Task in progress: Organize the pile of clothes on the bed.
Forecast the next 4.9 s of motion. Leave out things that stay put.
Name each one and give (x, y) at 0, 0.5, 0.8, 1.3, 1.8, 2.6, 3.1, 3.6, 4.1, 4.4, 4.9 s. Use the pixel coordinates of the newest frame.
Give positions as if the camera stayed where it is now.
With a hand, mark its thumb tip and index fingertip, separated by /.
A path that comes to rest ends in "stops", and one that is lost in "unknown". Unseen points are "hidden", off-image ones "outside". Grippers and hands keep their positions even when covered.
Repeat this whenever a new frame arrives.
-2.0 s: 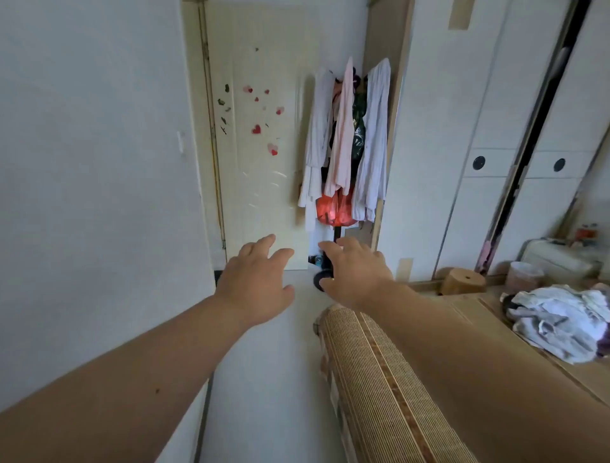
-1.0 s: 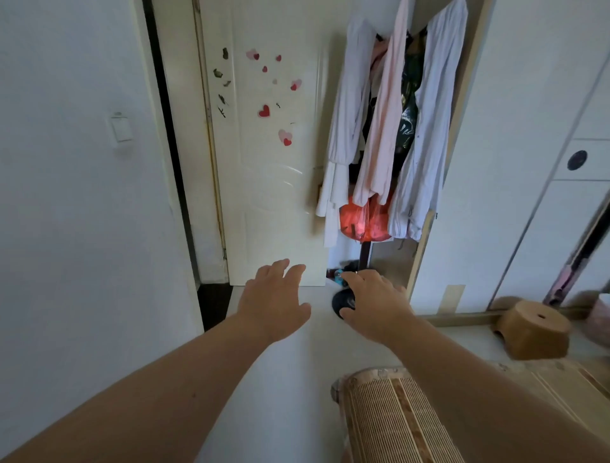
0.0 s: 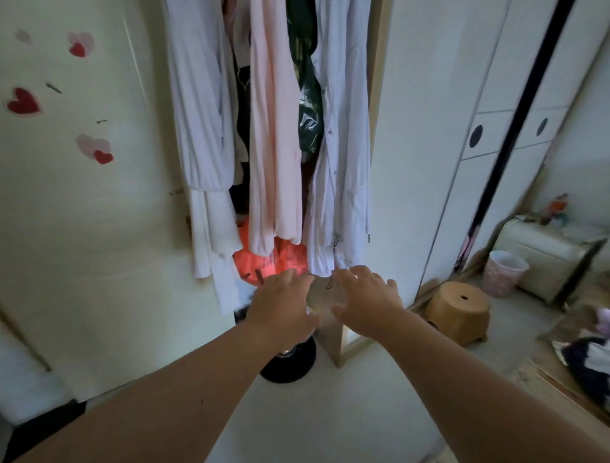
left hand: (313, 310)/(311, 276) (367, 251)/(374, 229) (415, 246)/(425, 232) (499, 224)/(507, 211) (565, 215)/(580, 208) outside outside outside outside outside outside
right hand: (335, 300)/(334, 270) (375, 252)/(383, 235) (429, 255)/(439, 246) (520, 229)/(529, 221) (581, 219)/(598, 212) outside outside outside outside outside outside

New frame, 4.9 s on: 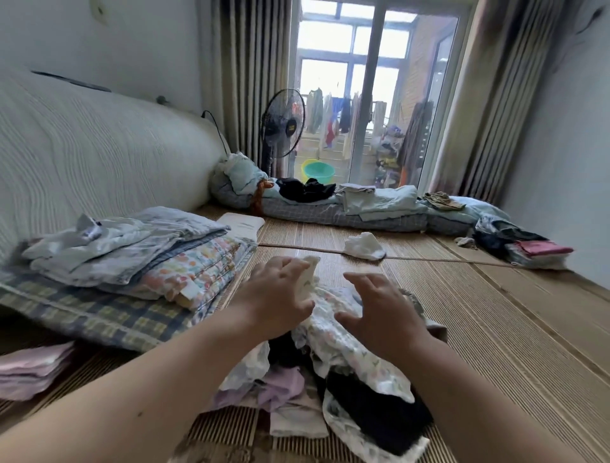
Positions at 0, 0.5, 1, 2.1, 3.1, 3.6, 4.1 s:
pile of mixed clothes: (329, 363) (329, 363) (322, 346) (421, 365) (475, 363) stops
brown shorts with white stripes: (315, 219) (315, 219) (315, 219) (360, 301) (392, 308) (391, 307) (441, 272)
pink top with navy collar: (267, 389) (267, 389) (267, 389) (357, 368) (414, 348) stops
left hand: (314, 297)/(309, 255) (298, 320)/(294, 278) (267, 351)/(263, 300) (398, 392)/(395, 336) (375, 373)/(368, 343) (312, 373)/(302, 349) (321, 385)/(309, 360)
right hand: (333, 309)/(343, 266) (323, 335)/(331, 282) (288, 352)/(288, 294) (421, 400)/(418, 347) (396, 333)/(394, 319) (383, 321)/(381, 322) (464, 238)/(462, 241)

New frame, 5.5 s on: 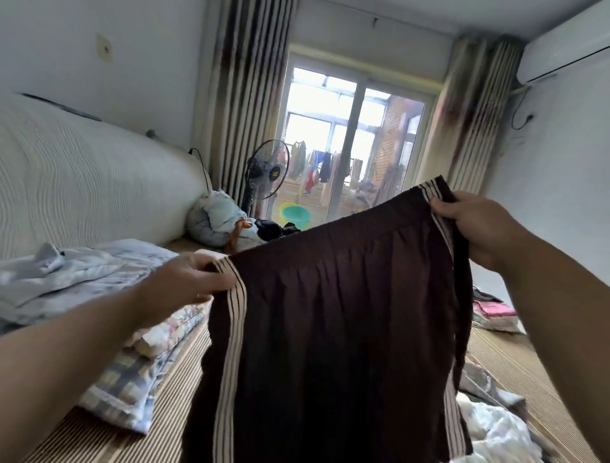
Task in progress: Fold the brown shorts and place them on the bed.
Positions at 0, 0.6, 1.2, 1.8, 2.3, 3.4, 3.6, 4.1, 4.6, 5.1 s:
brown shorts with white stripes: (338, 339) (257, 345) (273, 324) (293, 349) (291, 358) (258, 364) (246, 409) (236, 429) (240, 413) (233, 427)
left hand: (238, 290)/(236, 285) (204, 214)/(194, 188) (288, 217)/(277, 210) (296, 234)/(301, 235) (268, 299)/(277, 282) (231, 374)/(229, 358) outside/(203, 444) outside/(213, 460) (209, 397)/(207, 364) (208, 447)/(212, 431)
right hand: (426, 201)/(418, 199) (388, 248)/(372, 239) (321, 243)/(316, 232) (317, 251)/(310, 242) (329, 291)/(323, 249) (300, 376)/(301, 366) outside/(292, 452) (302, 462)/(285, 446) (292, 403)/(294, 369) (260, 432)/(264, 412)

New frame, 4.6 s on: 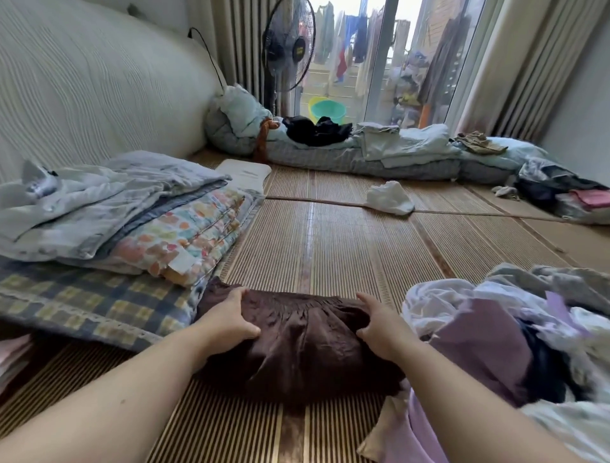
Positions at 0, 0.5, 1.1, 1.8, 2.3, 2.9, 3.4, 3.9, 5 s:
brown shorts with white stripes: (297, 342) (292, 356) (298, 409) (275, 451) (289, 417) (305, 357) (311, 355) (309, 351) (290, 269)
left hand: (259, 328)/(251, 291) (267, 383)/(269, 359) (253, 449)/(285, 428) outside/(248, 448) outside/(240, 363) (242, 326)/(259, 356) (277, 320)/(275, 283) (326, 387)/(320, 320) (289, 290)/(287, 249)
right hand: (358, 329)/(356, 290) (324, 360)/(325, 336) outside/(298, 443) (359, 439)/(346, 448) (366, 362)/(348, 366) (367, 313)/(356, 329) (356, 330)/(370, 338) (316, 360)/(330, 319) (287, 280)/(305, 247)

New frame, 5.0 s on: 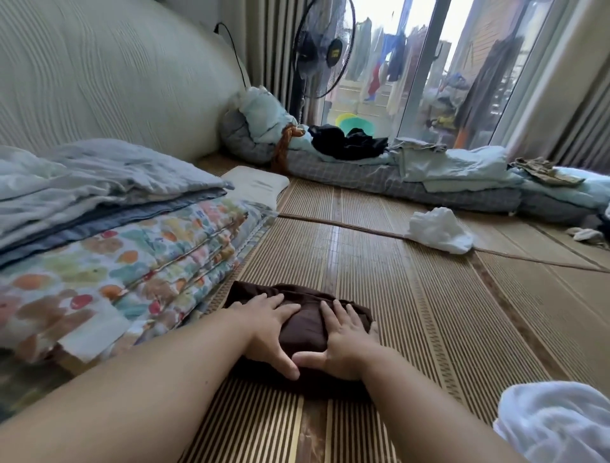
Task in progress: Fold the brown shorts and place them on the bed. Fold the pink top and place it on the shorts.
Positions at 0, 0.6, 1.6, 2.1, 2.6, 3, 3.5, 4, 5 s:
pile of mixed clothes: (558, 425) (558, 425) hidden hidden hidden outside outside hidden hidden
brown shorts with white stripes: (300, 334) outside stops
left hand: (294, 374)/(298, 297) outside/(443, 443) outside unknown
right hand: (292, 357)/(325, 297) outside/(463, 395) unknown

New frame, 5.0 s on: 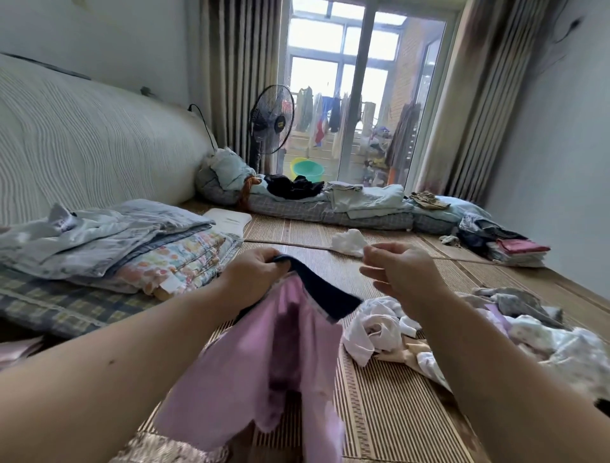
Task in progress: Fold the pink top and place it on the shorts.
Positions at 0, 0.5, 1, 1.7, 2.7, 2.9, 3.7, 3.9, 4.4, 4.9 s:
pink top with navy collar: (272, 358) (301, 370) (331, 341) (311, 371) (297, 380) (300, 353) (299, 327) (303, 328) (299, 332) (312, 343)
left hand: (290, 264)/(293, 271) (307, 276)/(330, 263) (333, 255)/(323, 256) (275, 277)/(283, 292) (261, 287)/(259, 290) (255, 249)/(264, 249) (245, 207)/(248, 218) (249, 205)/(245, 219) (253, 203)/(253, 215) (217, 235)/(214, 237)
right hand: (361, 246)/(364, 250) (308, 287)/(307, 284) (342, 207)/(366, 216) (371, 276)/(360, 274) (375, 302)/(364, 304) (376, 267)/(369, 268) (394, 233)/(392, 263) (401, 236)/(407, 272) (402, 287)/(408, 279) (409, 259)/(409, 256)

